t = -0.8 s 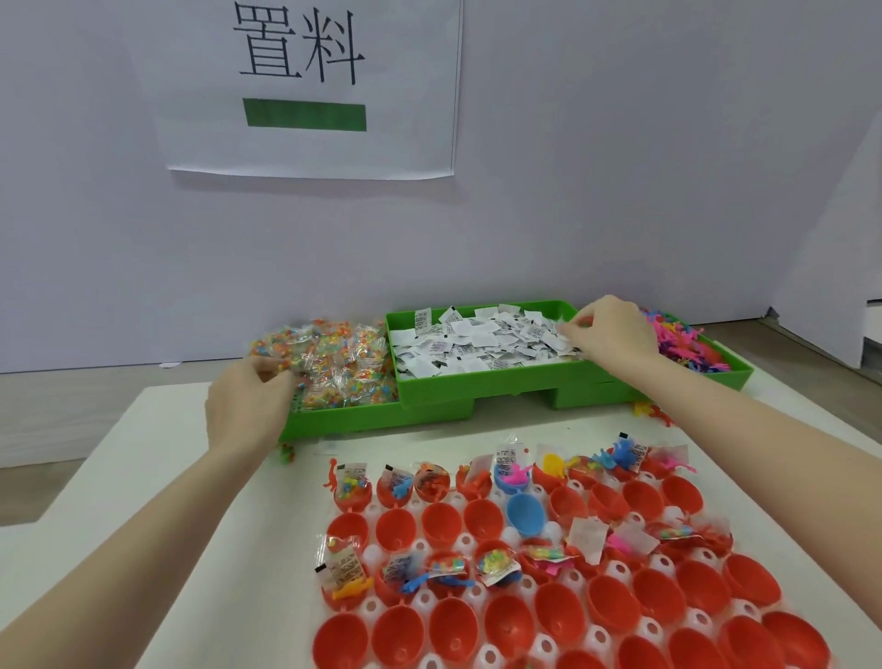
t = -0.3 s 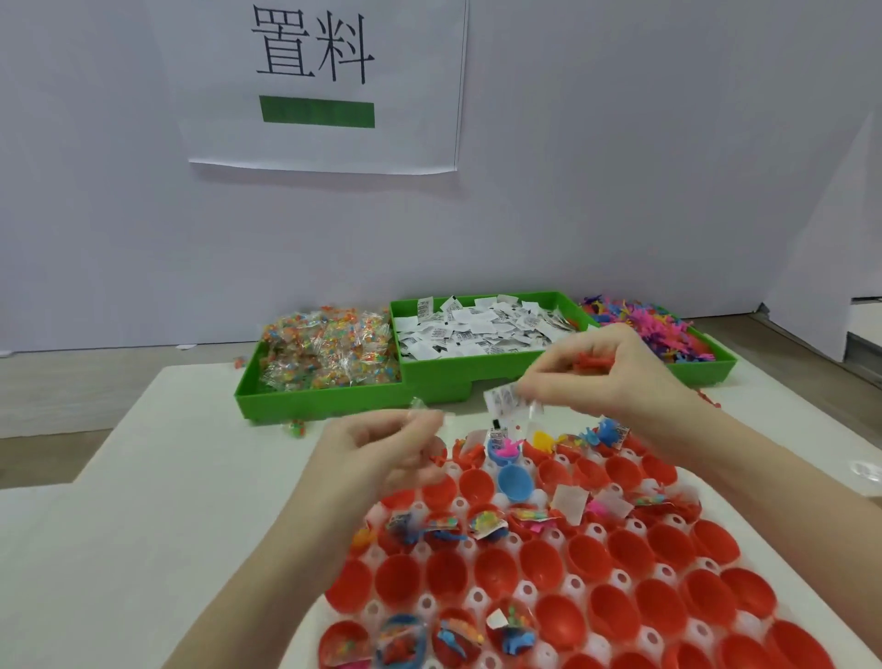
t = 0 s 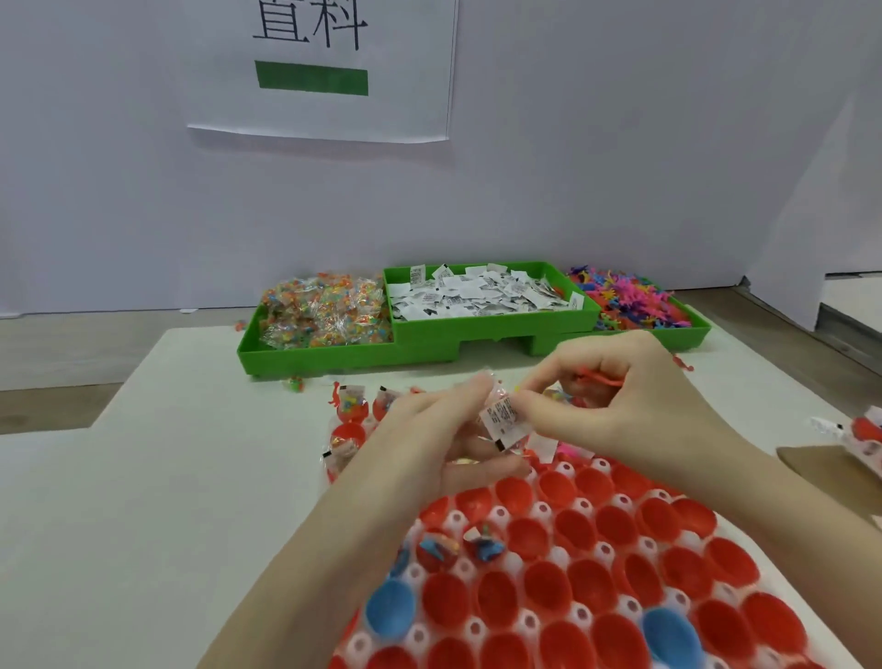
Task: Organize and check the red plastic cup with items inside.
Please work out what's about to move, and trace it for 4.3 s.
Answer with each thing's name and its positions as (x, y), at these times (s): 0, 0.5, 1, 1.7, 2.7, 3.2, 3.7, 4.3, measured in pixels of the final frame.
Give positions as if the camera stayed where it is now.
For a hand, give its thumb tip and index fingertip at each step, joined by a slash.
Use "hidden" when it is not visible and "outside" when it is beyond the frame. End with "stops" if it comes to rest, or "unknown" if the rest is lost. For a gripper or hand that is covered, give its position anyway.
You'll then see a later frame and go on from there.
white printed sachet: (504, 419) (570, 427) (590, 420) (537, 450) (528, 529) (526, 539) hidden hidden
small red plastic toy: (598, 378) (657, 422) (649, 440) (555, 448) (544, 544) hidden hidden hidden
left hand: (509, 387)/(539, 433) (572, 407)/(609, 410) (594, 406)/(628, 420) (540, 420)/(596, 472) (550, 552)/(523, 482) (559, 547)/(534, 515) (563, 536)/(527, 518) (556, 530)/(528, 503)
right hand: (492, 404)/(515, 419) (645, 410)/(578, 344) (734, 479)/(646, 415) (545, 444)/(523, 418) (528, 509)/(512, 511) (521, 525)/(520, 531) (519, 519)/(517, 530) (518, 517)/(508, 530)

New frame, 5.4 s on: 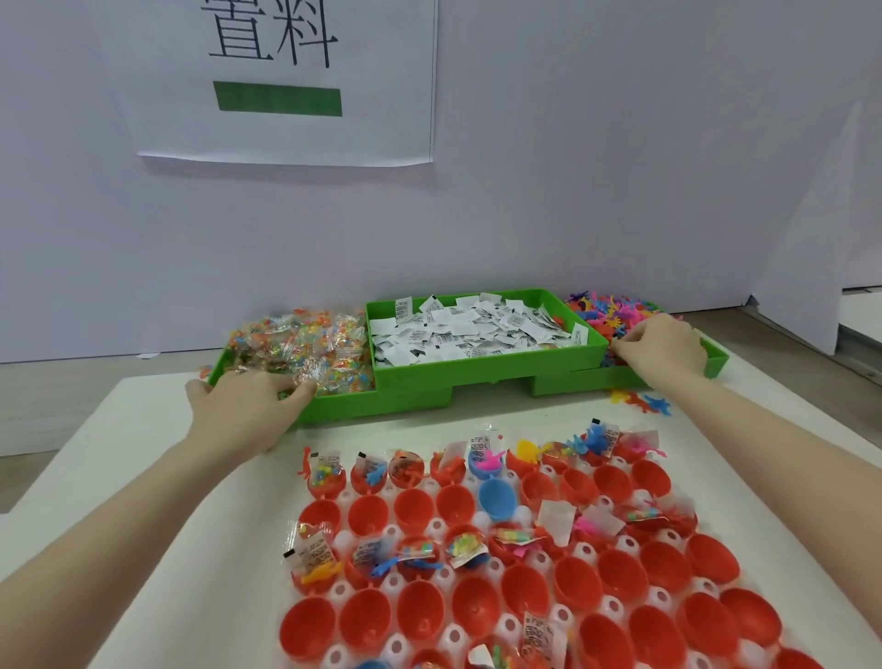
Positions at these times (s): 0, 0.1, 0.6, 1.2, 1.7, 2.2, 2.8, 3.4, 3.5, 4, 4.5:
clear packet of colorful candy: hidden hidden hidden (316, 370) (380, 400) (392, 406) (425, 405) (493, 418) (526, 453) hidden hidden
white paper sachet: hidden hidden hidden hidden hidden (483, 335) (481, 311) (512, 406) (525, 416) (564, 432) (609, 536)
small green plastic toy: hidden (622, 331) hidden hidden hidden hidden hidden (610, 374) (606, 388) (580, 471) (605, 577)
left hand: (312, 366)/(293, 391) (313, 365)/(292, 403) (338, 369)/(326, 379) (303, 343)/(318, 366) (369, 373)/(374, 377) (390, 384)/(395, 391) (422, 387)/(433, 391) (522, 402)/(528, 391) (538, 415)/(547, 406) (578, 448)/(602, 417) (584, 531)/(605, 516)
right hand: (613, 338)/(619, 349) (626, 325)/(630, 335) (533, 293)/(533, 323) (440, 353)/(468, 346) (455, 352)/(468, 335) (479, 311)/(498, 337) (458, 278)/(487, 295) (563, 279)/(491, 309) (550, 329)/(513, 297) (583, 450)/(547, 410) (568, 532)/(568, 531)

